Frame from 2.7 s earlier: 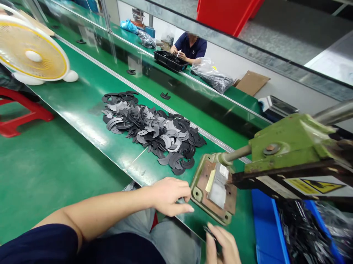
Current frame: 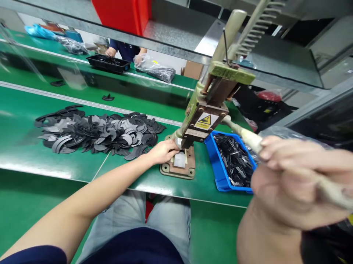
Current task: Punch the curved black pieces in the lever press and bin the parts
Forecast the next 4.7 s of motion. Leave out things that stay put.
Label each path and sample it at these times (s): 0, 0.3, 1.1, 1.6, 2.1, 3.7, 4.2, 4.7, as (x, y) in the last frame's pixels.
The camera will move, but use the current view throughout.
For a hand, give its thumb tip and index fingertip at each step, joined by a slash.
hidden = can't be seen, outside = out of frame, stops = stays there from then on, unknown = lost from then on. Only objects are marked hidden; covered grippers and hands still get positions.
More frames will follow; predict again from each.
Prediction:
tape-wrapped press lever: (270, 156) (231, 155) (230, 151) (231, 155) (234, 156) hidden (230, 151) (231, 152)
curved black piece: hidden hidden hidden (174, 142) (178, 145) (180, 152) stops
curved black piece: hidden hidden hidden hidden hidden hidden (156, 126) (166, 130)
left hand: (179, 151)/(180, 152) (178, 151)/(180, 150) (162, 131)/(160, 128) (174, 143)/(170, 145) (181, 148)/(174, 148) (161, 132)/(162, 125) (150, 129)/(159, 125) (163, 129)/(164, 128)
right hand: (297, 167)/(275, 162) (238, 189)/(233, 195) (232, 185)/(239, 196) (237, 187)/(236, 195) (239, 191)/(237, 197) unknown

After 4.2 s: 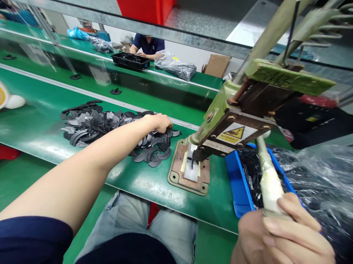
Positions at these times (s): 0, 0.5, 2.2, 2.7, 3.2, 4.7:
tape-wrapped press lever: (271, 187) (277, 193) outside stops
narrow black plastic clip: (192, 161) (192, 161) (181, 162) (176, 176) (179, 181) (194, 201)
curved black piece: (192, 163) (192, 163) (184, 166) (178, 184) (176, 186) (194, 205)
curved black piece: (169, 128) (179, 136) (182, 170) (174, 191) (173, 193) (192, 211)
left hand: (161, 131)/(172, 128) (176, 134)/(177, 133) (185, 161)/(174, 160) (177, 180)/(171, 170) (177, 183)/(172, 174) (191, 192)/(178, 189)
right hand: (285, 253)/(274, 251) (280, 247)/(272, 250) (253, 182)/(267, 171) (183, 189)/(181, 185) (183, 189)/(183, 187) (187, 193)/(188, 189)

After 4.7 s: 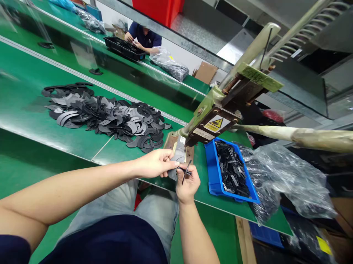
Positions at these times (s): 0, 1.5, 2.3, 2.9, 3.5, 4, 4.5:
narrow black plastic clip: (185, 171) hidden (137, 88) stops
curved black piece: (186, 172) hidden (136, 90) stops
curved black piece: (184, 176) hidden (135, 90) stops
narrow black plastic clip: hidden hidden hidden (192, 177) (161, 173) (170, 173) (181, 148)
left hand: (184, 165)/(172, 166) (148, 93)/(149, 91) (158, 164)/(161, 164) (163, 175)/(168, 163) (161, 175)/(164, 172) (168, 174)/(172, 168) (180, 147)/(181, 149)

